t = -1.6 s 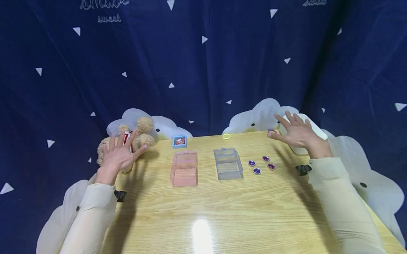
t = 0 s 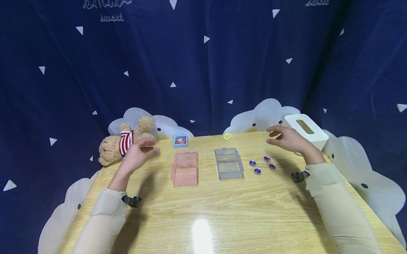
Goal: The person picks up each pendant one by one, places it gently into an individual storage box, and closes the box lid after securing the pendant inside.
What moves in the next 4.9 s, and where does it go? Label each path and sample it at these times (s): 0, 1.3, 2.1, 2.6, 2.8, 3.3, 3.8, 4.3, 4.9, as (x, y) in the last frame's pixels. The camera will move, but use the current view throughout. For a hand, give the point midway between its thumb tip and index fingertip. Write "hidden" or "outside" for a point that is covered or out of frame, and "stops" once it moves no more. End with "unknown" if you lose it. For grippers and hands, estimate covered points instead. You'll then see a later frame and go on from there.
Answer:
purple heart pendant: (252, 163) (252, 163) (252, 163) (252, 163) (252, 163) (252, 163) (253, 162) (252, 157) (242, 155)
left hand: (159, 145) (194, 156) (215, 163) (220, 163) stops
right hand: (268, 135) (258, 150) (256, 157) (254, 160) (253, 161) (253, 163) (253, 162) (252, 158) (243, 157)

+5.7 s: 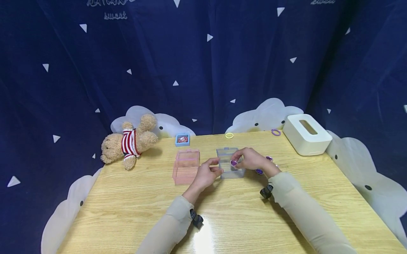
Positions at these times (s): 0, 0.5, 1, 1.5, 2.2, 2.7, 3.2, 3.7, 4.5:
purple heart pendant: (259, 171) (259, 171) (259, 171) (259, 171) (259, 171) (259, 170) (259, 169) (256, 162) (240, 159)
right hand: (234, 164) (235, 167) (236, 163) (245, 157) (256, 166) (260, 172) (259, 170) (256, 163) (241, 160)

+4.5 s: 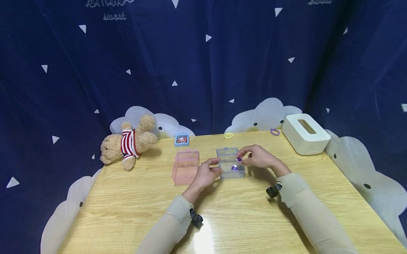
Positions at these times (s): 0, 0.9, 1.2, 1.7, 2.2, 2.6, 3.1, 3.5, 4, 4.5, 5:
purple heart pendant: (239, 159) (232, 168) (228, 173) stops
left hand: (223, 164) (223, 164) (223, 164) (221, 162) (211, 158) (197, 157) (181, 157) (176, 162) (178, 167) stops
right hand: (240, 160) (235, 167) (235, 165) (239, 160) (245, 153) (253, 151) (261, 150) (267, 152) (267, 157) stops

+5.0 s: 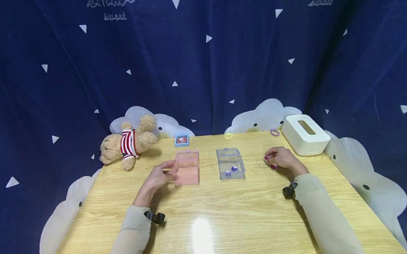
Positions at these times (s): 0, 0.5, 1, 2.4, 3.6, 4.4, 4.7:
magenta heart pendant: (266, 157) (260, 152) (245, 151) (204, 162) (191, 170) (191, 177) (191, 177)
right hand: (267, 159) (261, 153) (246, 152) (204, 163) (192, 173) (193, 170) (199, 165)

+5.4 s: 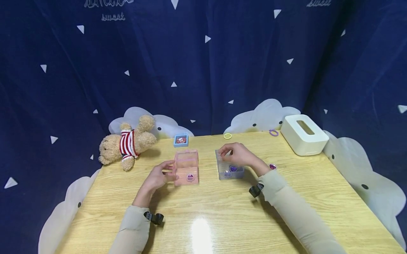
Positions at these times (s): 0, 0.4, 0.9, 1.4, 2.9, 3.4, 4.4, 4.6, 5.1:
magenta heart pendant: (273, 167) (273, 167) (273, 167) (273, 167) (269, 162) (261, 157) (229, 153) (221, 155) (205, 158)
right hand: (222, 156) (239, 152) (258, 153) (271, 161) (270, 163) (262, 158) (231, 155) (222, 156) (207, 160)

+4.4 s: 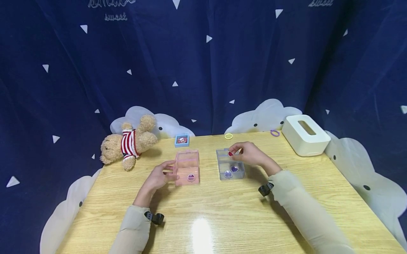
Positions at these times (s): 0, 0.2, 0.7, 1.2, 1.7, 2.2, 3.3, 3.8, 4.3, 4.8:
magenta heart pendant: (230, 153) (222, 155) (206, 158) (194, 163) (189, 168) (187, 173) stops
right hand: (232, 155) (223, 156) (208, 160) (195, 165) (191, 170) (190, 172) (194, 163) (198, 155) stops

